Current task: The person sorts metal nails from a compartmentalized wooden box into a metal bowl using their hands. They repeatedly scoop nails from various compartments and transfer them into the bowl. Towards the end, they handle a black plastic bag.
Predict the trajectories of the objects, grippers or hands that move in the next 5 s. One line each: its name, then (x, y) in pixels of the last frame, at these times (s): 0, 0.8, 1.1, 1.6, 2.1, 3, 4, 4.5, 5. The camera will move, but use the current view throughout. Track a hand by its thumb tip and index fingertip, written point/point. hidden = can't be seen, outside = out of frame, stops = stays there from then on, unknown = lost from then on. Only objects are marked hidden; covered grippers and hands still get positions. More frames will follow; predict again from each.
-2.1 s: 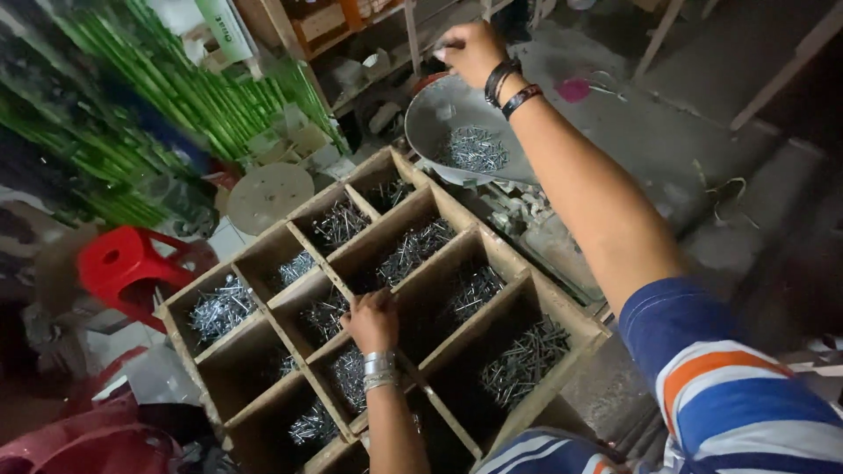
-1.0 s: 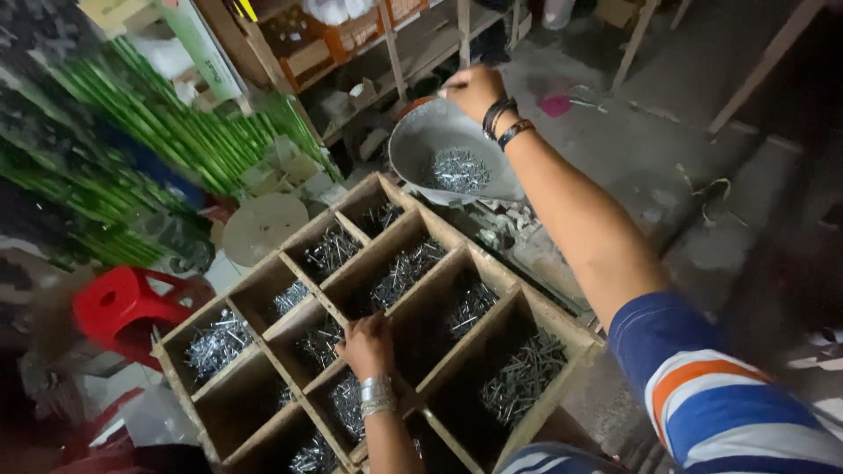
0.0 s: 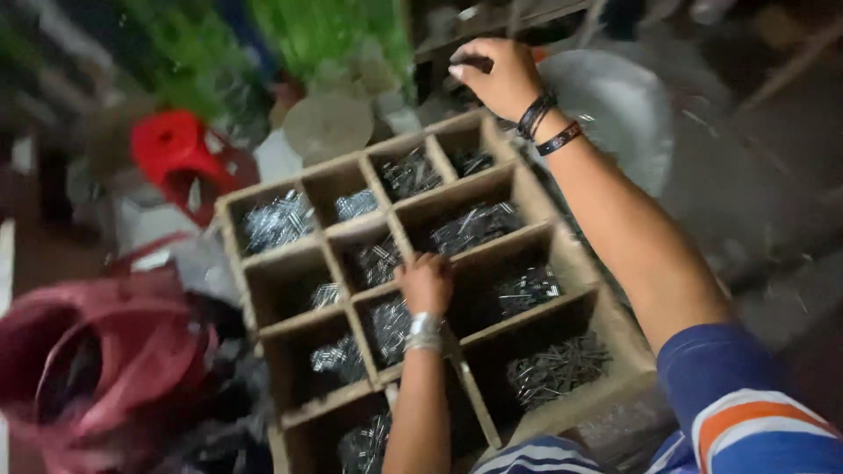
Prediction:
handful of small silver nails: hidden hidden hidden hidden (339, 206) (366, 147) (639, 37) (659, 40) (659, 18)
right hand: (454, 71)/(453, 66) (349, 224)/(346, 213) (352, 221)/(352, 212) (348, 220)/(342, 212) (341, 203)/(336, 202) (365, 140)/(362, 135) (643, 36)/(657, 14) (656, 33)/(660, 23) (648, 21)/(660, 2)

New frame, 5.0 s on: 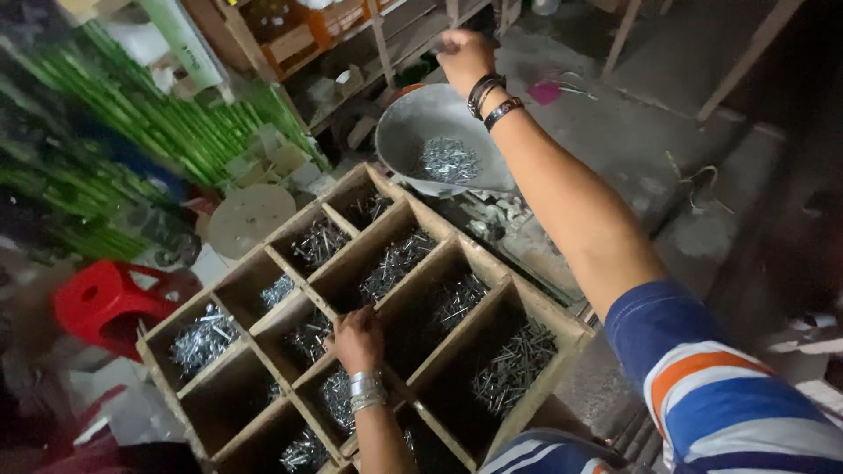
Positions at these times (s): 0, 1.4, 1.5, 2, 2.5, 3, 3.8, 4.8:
handful of small silver nails: hidden hidden hidden hidden hidden (258, 299) (219, 229) (441, 84)
right hand: (436, 53)/(439, 35) (278, 307)/(281, 293) (280, 306)/(285, 291) (282, 308)/(287, 292) (281, 307)/(289, 291) (261, 302)/(259, 297) (213, 231)/(209, 228) (435, 86)/(434, 81)

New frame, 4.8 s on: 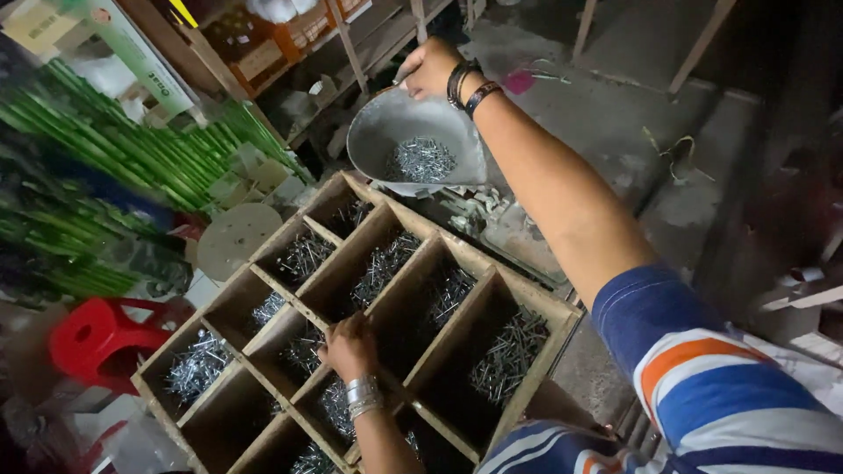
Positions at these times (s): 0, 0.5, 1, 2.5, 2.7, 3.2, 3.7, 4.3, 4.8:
handful of small silver nails: (404, 84) (383, 85) hidden hidden hidden hidden hidden hidden hidden
right hand: (399, 87)/(397, 82) (377, 83)/(379, 83) (226, 262)/(223, 259) (260, 336)/(257, 316) (269, 334)/(264, 318) (274, 329)/(265, 318) (275, 326)/(269, 318) (247, 322)/(244, 316) (242, 318)/(238, 307)

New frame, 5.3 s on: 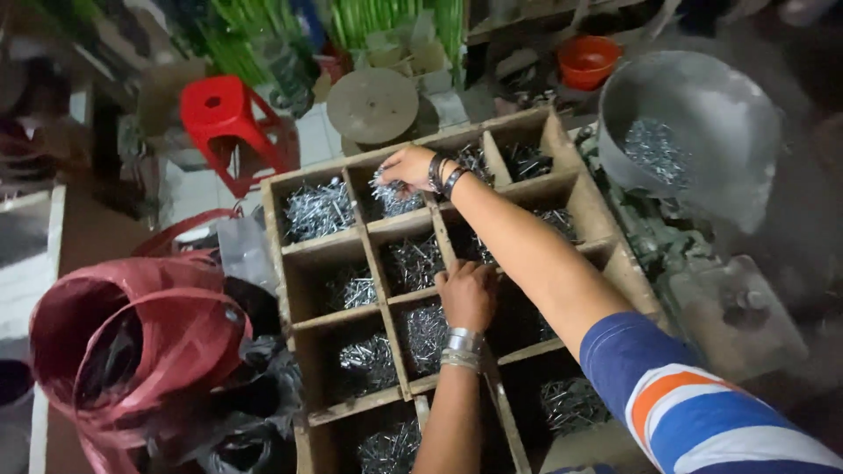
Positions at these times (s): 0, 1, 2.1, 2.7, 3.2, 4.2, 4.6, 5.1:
handful of small silver nails: (390, 187) (714, 79) (741, 81) (745, 81) (756, 94) (711, 53) hidden hidden
right hand: (377, 183)/(378, 173) (714, 90)/(720, 65) (734, 81)/(739, 68) (744, 75)/(733, 79) (760, 86)/(749, 80) (706, 50)/(698, 52) (697, 100)/(700, 89) (667, 144)/(662, 127)

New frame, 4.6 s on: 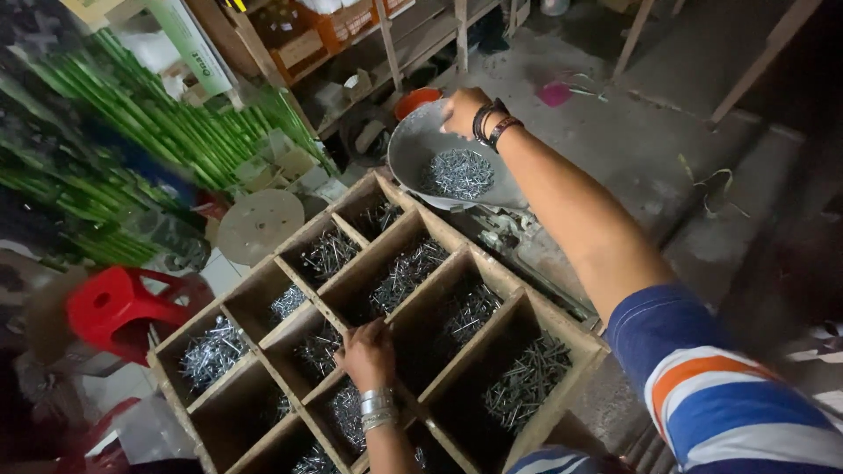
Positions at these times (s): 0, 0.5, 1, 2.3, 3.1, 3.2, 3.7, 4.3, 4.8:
right hand: (440, 130)/(441, 121) (456, 161)/(450, 150) (458, 173)/(466, 167) (473, 140)/(471, 134) (472, 150)/(463, 144) (471, 155)/(462, 150) (472, 180)/(474, 170) (453, 178)/(460, 171) (454, 164)/(452, 158)

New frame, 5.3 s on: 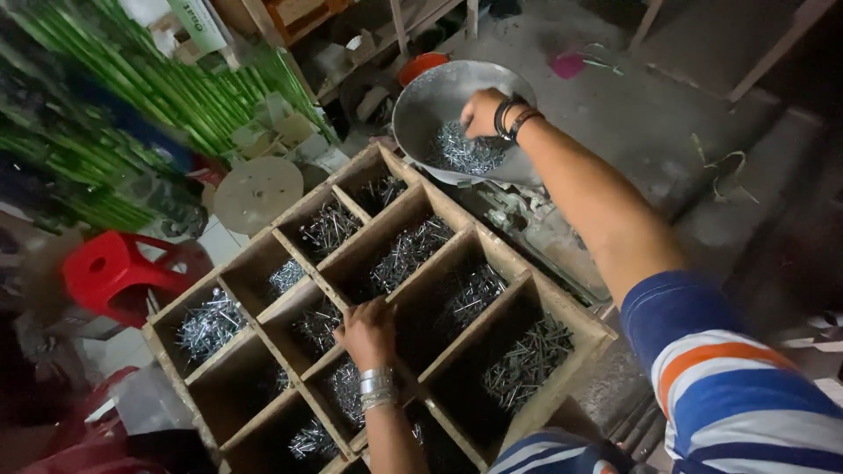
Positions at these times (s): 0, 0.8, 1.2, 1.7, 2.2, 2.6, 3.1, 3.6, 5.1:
handful of small silver nails: hidden hidden hidden hidden hidden (466, 127) (470, 121) (452, 149) (473, 125)
right hand: (466, 134)/(463, 131) (472, 153)/(471, 150) (461, 133)/(458, 132) (466, 143)/(462, 138) (470, 154)/(470, 154) (465, 120)/(458, 125) (474, 109)/(458, 118) (451, 166)/(447, 134) (468, 125)/(463, 117)

